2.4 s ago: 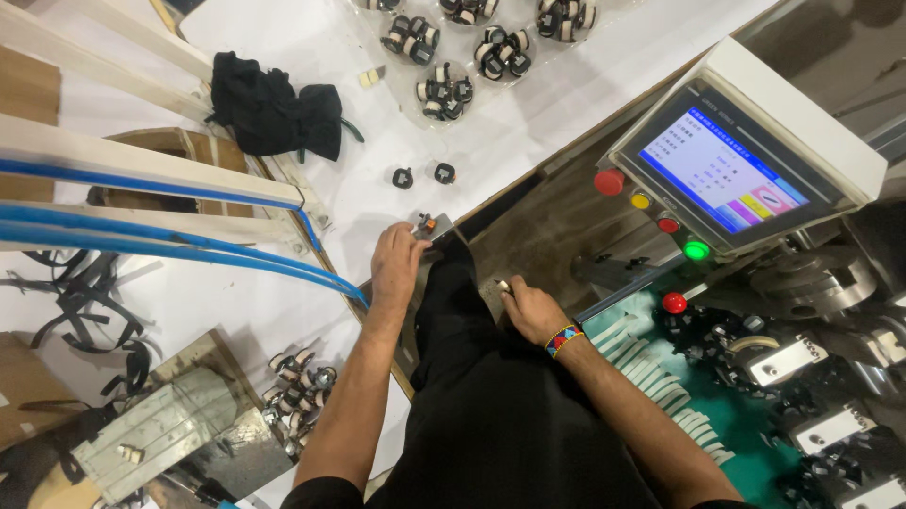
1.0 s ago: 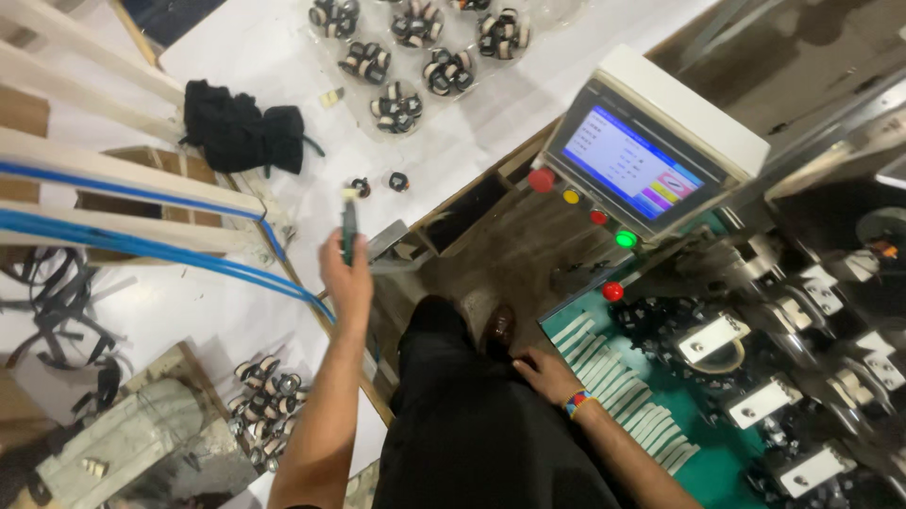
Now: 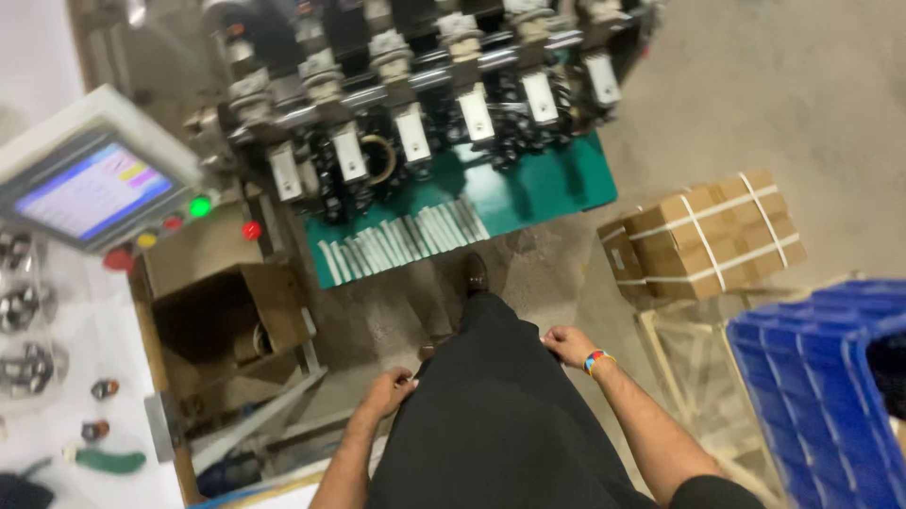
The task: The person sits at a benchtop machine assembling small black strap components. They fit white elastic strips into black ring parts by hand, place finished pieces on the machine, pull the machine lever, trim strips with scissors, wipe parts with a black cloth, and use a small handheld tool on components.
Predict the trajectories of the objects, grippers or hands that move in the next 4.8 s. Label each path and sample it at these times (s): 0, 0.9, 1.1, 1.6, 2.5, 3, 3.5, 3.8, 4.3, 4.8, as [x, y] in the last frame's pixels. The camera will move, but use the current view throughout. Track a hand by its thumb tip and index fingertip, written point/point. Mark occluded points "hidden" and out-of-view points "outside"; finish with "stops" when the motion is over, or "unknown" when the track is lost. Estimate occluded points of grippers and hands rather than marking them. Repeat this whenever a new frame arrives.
rotating six-arm shaft with red-knob levers: [425, 88] [425, 88] [425, 88] [425, 88] [424, 124] [440, 141] [439, 141] [429, 120] [415, 114] [411, 114]
left hand: [432, 369]/[424, 359] [435, 225]/[433, 244] [400, 205]/[403, 228] [205, 193]/[234, 213] [222, 189]/[262, 207] [230, 200]/[257, 214] [185, 216]/[236, 200] [168, 208]/[234, 209] [154, 192]/[227, 188] [163, 221]/[235, 205]
right hand: [524, 332]/[530, 343] [557, 253]/[561, 262] [595, 231]/[589, 235] outside [631, 16]/[651, 30] unknown

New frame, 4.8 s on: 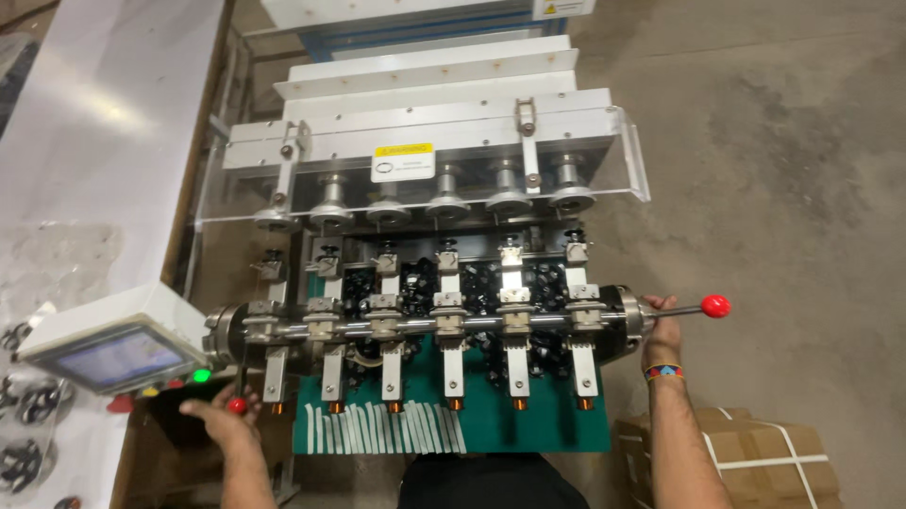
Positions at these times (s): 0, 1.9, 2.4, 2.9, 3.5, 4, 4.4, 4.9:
rotating six-arm shaft with red-knob levers: [419, 325] hidden hidden hidden [402, 316] stops
black plastic bobbin: hidden [591, 299] [584, 303] [593, 355] [721, 467] [546, 485] [320, 500] hidden
right hand: [676, 279]/[644, 283] [583, 311]/[583, 292] [576, 301]/[573, 300] [581, 354]/[579, 349] [699, 461]/[697, 453] [518, 486]/[513, 474] [323, 501]/[308, 470] [407, 489]/[411, 467]

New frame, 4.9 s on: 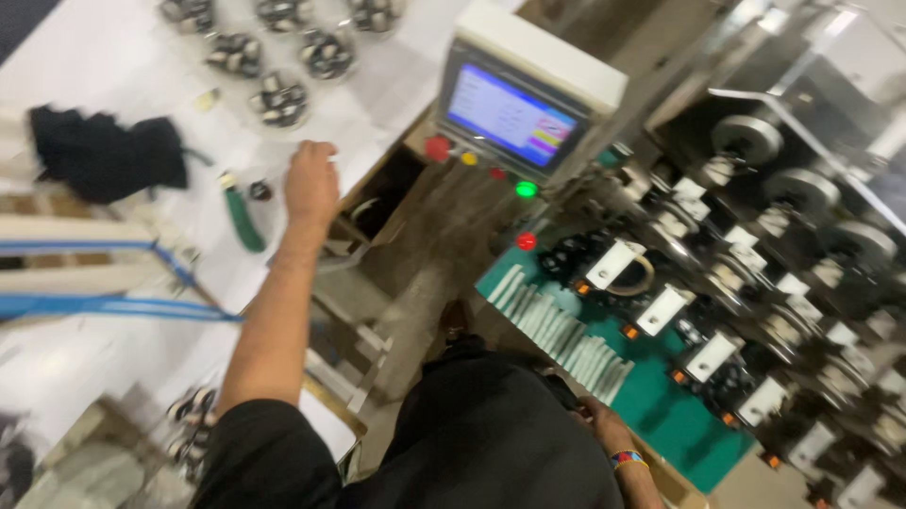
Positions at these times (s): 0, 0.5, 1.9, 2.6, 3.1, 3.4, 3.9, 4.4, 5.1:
left hand: [335, 154]/[337, 136] [370, 175]/[353, 170] [625, 433]/[618, 423] outside outside outside outside outside outside
right hand: [559, 402]/[564, 385] [647, 430]/[660, 424] [735, 397]/[755, 388] outside outside outside outside outside outside

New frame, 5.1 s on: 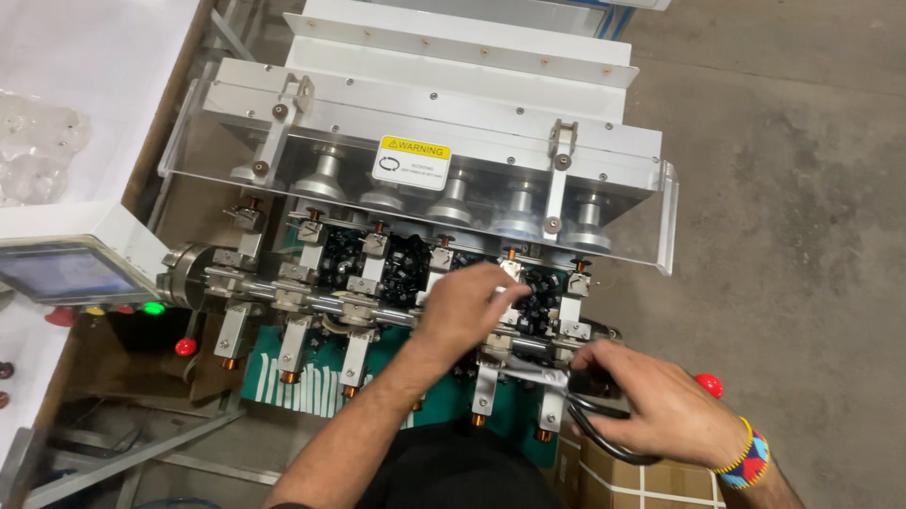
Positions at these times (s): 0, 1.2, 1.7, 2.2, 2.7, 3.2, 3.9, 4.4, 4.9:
black-handled scissors: [572, 387] [505, 370] [407, 303] [461, 368] [368, 297] [352, 326] [312, 297] [280, 311] [428, 475]
left hand: [521, 294]/[510, 292] [458, 272]/[453, 268] [370, 245]/[362, 247] [406, 264]/[402, 267] [310, 241]/[299, 250] [308, 240]/[304, 241] [236, 215]/[232, 221] [239, 213]/[235, 212] [292, 239]/[290, 238]
right hand: [585, 416]/[580, 361] [516, 400]/[513, 341] [412, 320]/[419, 280] [472, 397]/[468, 347] [370, 336]/[390, 279] [361, 351]/[362, 304] [299, 342]/[338, 278] [291, 334]/[293, 294] [424, 475]/[430, 460]

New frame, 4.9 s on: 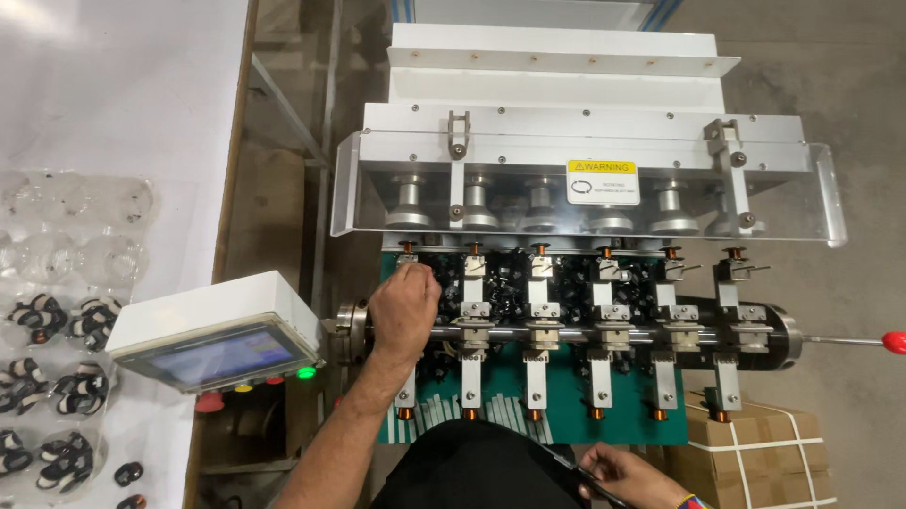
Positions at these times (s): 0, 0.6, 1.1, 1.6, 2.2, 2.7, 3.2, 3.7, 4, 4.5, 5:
copper-wound black bobbin: [723, 416] [723, 416] [723, 416] [722, 412] [651, 502] [530, 463] [542, 460] [522, 449] [525, 465] [560, 464] [538, 496]
white tape strip: hidden hidden hidden hidden hidden [549, 423] [549, 423] [549, 423] [550, 426] [558, 492] outside
left hand: [432, 275]/[428, 273] [481, 281]/[459, 276] [703, 392]/[709, 384] [685, 404]/[679, 413] [629, 508]/[639, 476] [514, 456]/[522, 438] [526, 458]/[529, 433] [508, 453]/[502, 429] [517, 465]/[507, 440] [543, 480]/[554, 448] [524, 500]/[546, 458]
right hand: [581, 479]/[578, 463] [614, 329]/[621, 303] [614, 458]/[610, 444] [706, 412]/[689, 393] [624, 458]/[631, 495] [553, 475]/[549, 483] [521, 489]/outside [541, 399]/[536, 377] [535, 399]/[535, 396] [550, 455]/[546, 434] [536, 478]/[538, 466]

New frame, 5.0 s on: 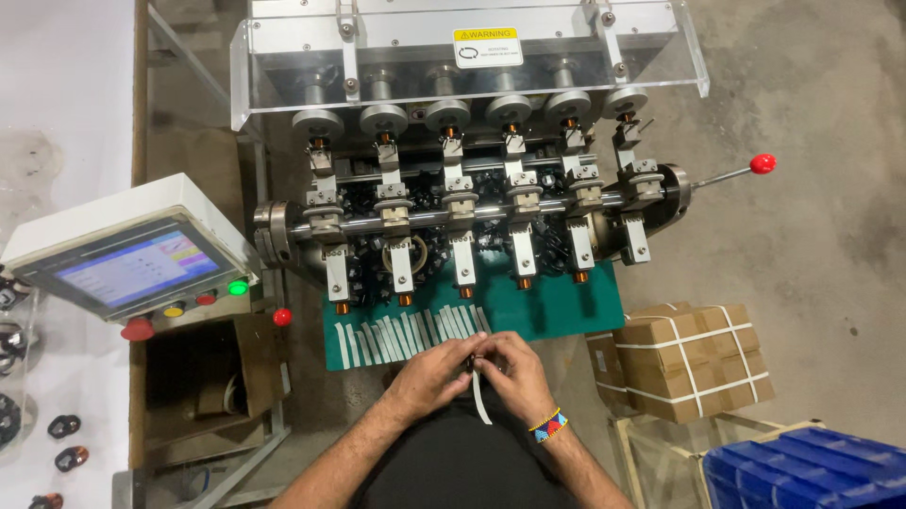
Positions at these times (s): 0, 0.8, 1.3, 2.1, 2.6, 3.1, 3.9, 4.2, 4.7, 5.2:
copper-wound black bobbin: [474, 359] [457, 351] [506, 340] [560, 326] [572, 312] [569, 311] stops
copper-wound black bobbin: [580, 276] [580, 276] [580, 276] [580, 276] [580, 276] [570, 290] [453, 334] [467, 326] [467, 318] [455, 343]
white tape strip: [480, 397] [460, 351] [514, 337] hidden hidden hidden hidden hidden hidden hidden
left hand: [470, 379]/[482, 332] [443, 352]/[453, 341] [503, 363]/[504, 303] [569, 306]/[566, 273] [537, 297]/[528, 301] [544, 317]/[538, 298] [444, 341]/[454, 326] [465, 337]/[465, 315] [458, 329]/[451, 315] [458, 357]/[443, 337]
right hand: [481, 362]/[482, 352] [478, 356]/[479, 353] [517, 336]/[509, 327] [552, 322]/[552, 310] [574, 319]/[572, 306] [563, 283]/[546, 303] [479, 343]/[477, 345] [481, 347]/[484, 354] [487, 324]/[481, 319] [476, 341]/[473, 335]

